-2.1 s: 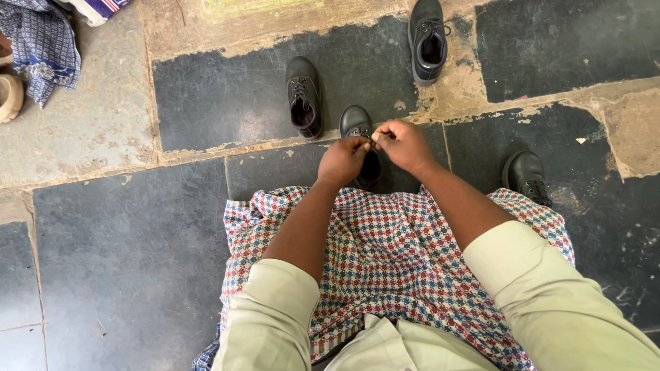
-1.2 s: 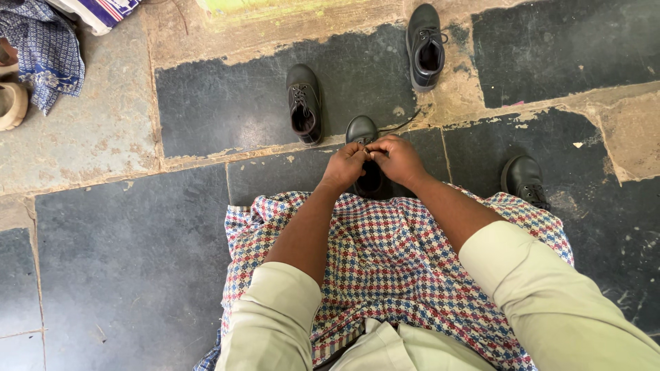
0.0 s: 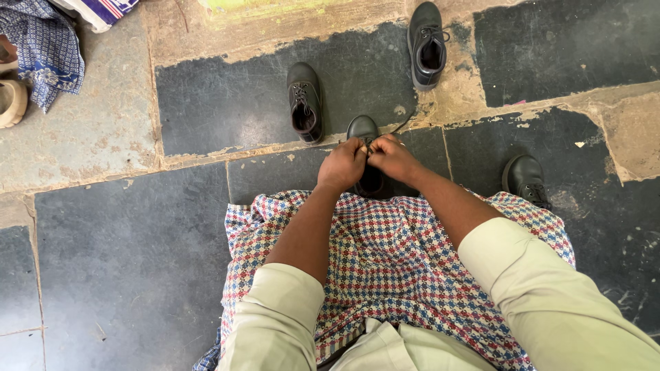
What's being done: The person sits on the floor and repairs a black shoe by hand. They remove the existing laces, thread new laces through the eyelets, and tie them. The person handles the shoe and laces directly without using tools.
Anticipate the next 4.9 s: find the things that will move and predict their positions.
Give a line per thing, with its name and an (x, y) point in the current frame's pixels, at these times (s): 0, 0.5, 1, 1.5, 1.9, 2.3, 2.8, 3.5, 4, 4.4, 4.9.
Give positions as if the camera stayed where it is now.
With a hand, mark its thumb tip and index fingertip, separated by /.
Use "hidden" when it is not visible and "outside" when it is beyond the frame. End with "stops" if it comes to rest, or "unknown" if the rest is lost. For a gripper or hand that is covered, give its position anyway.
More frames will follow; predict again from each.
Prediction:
left hand: (363, 149)/(360, 150) (358, 147)/(353, 149) (352, 154)/(349, 157) (346, 156)/(343, 155) (347, 128)/(351, 123) (377, 158)/(385, 148) (370, 159)/(372, 152) (367, 188)/(359, 176) (353, 181)/(350, 164) (362, 180)/(357, 175) (376, 177)/(364, 169)
right hand: (370, 159)/(372, 155) (379, 150)/(384, 149) (400, 152)/(402, 155) (398, 153)/(403, 153) (395, 149)/(401, 148) (393, 150)/(384, 128) (384, 149)/(388, 144) (377, 177)/(379, 175) (392, 172)/(394, 165) (386, 178)/(386, 174) (389, 174)/(381, 163)

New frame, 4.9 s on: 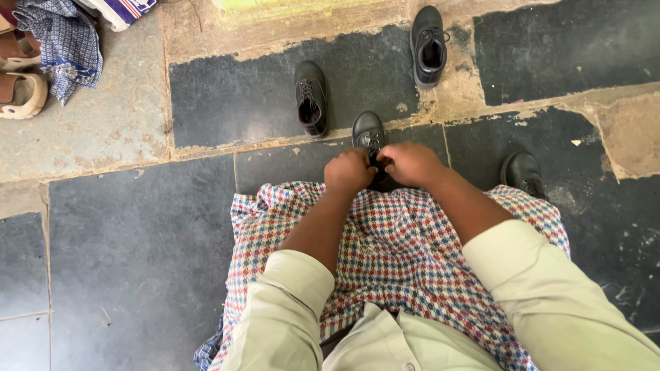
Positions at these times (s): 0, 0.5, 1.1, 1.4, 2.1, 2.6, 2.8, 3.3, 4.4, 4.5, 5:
black lace-up shoe: (371, 150) (368, 152) (372, 153) (375, 147) (287, 96) (287, 100) (288, 107) stops
black lace-up shoe: (525, 178) (525, 178) (525, 178) (525, 178) (525, 178) (525, 178) (525, 178) (539, 188) (377, 133) (370, 147) (367, 154)
left hand: (374, 173)/(363, 166) (364, 182)/(354, 166) (349, 156)/(346, 143) (332, 148)/(326, 131) (229, 91)/(226, 83) (231, 91)/(232, 85) (257, 86)/(260, 84) (343, 112)/(339, 108) (378, 160)/(358, 125) (372, 169)/(357, 134) (369, 176)/(356, 140)
right hand: (387, 169)/(379, 160) (370, 181)/(376, 180) (373, 203)/(382, 187) (377, 174)/(389, 171) (291, 137)/(306, 137) (296, 148)/(299, 131) (317, 161)/(319, 137) (541, 186)/(554, 163) (393, 157)/(406, 150) (382, 169)/(397, 158) (378, 162)/(381, 156)

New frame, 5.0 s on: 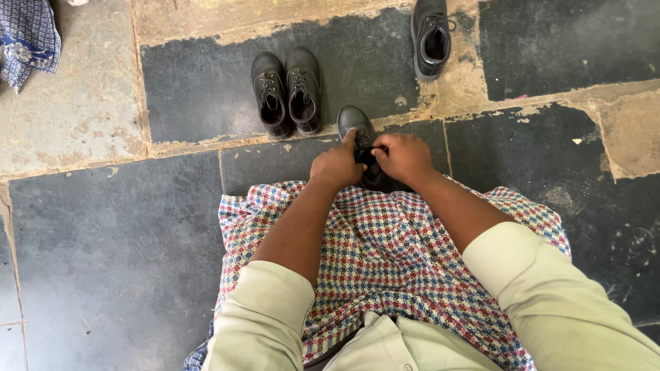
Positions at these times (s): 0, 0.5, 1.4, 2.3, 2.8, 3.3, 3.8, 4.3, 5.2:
left hand: (364, 170)/(349, 129) (363, 171)/(352, 128) (365, 156)/(360, 151) (364, 150)/(359, 148) (365, 152)/(361, 150) (365, 152)/(361, 151) (366, 154)/(362, 152) stops
right hand: (373, 154)/(376, 147) (412, 117)/(409, 120) (376, 153)/(373, 145) (381, 143)/(377, 134) (377, 150)/(376, 146) (370, 154)/(374, 149) (388, 133)/(387, 132) (379, 153)/(382, 154) (375, 157)/(380, 154)

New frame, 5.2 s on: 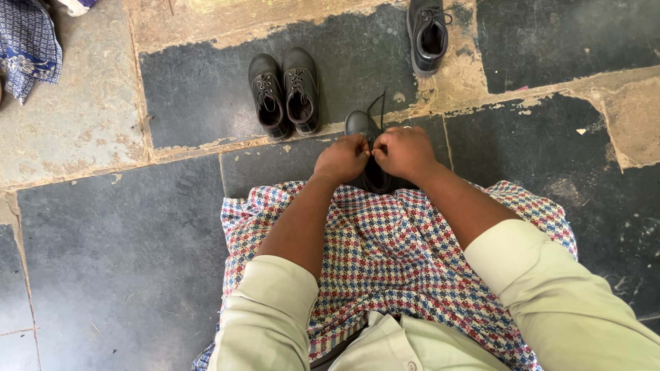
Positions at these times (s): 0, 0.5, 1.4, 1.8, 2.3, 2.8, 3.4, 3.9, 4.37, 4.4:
left hand: (366, 155)/(363, 152) (367, 154)/(362, 151) (368, 155)/(362, 153) (364, 150)/(360, 148) (364, 157)/(362, 152) (363, 154)/(359, 149) (363, 144)/(360, 140) (368, 150)/(365, 149) (360, 138)/(358, 136) (363, 140)/(362, 137)
right hand: (374, 154)/(380, 151) (375, 151)/(378, 148) (375, 150)/(377, 146) (381, 151)/(382, 146) (375, 152)/(376, 150) (371, 151)/(374, 150) (376, 166)/(388, 152) (377, 167)/(389, 155) (381, 159)/(388, 144) (380, 159)/(387, 145)

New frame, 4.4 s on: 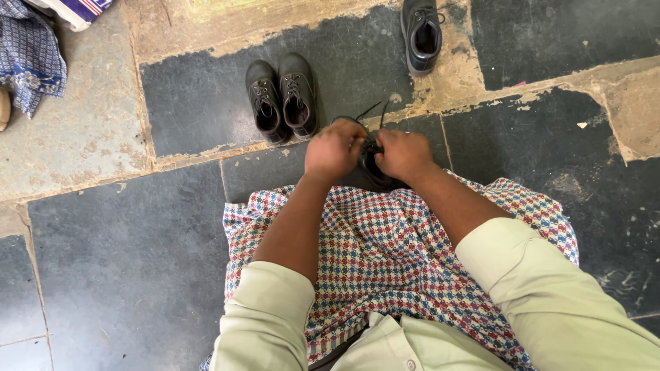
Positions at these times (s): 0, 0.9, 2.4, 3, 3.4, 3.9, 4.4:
left hand: (358, 141)/(357, 137) (360, 148)/(356, 146) (362, 154)/(358, 157) stops
right hand: (378, 159)/(384, 145) (377, 158)/(374, 141) (369, 152)/(374, 152) (369, 154)/(372, 152) (371, 151)/(374, 149) (368, 152)/(371, 151) (374, 152)/(373, 141)

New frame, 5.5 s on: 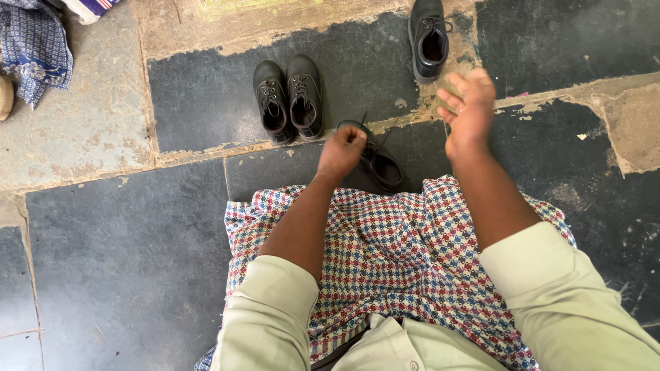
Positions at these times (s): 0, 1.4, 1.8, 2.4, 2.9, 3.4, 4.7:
left hand: (363, 136)/(361, 139) (373, 161)/(365, 157) (363, 131)/(355, 139) (372, 151)/(367, 151) (368, 151)/(362, 151) (368, 147)/(369, 138) (370, 172)/(353, 168)
right hand: (467, 81)/(467, 73) (380, 154)/(384, 150) (381, 151)/(384, 146) (380, 152)/(382, 148) (385, 151)/(387, 147) (385, 141)/(385, 145) (378, 144)/(381, 140)

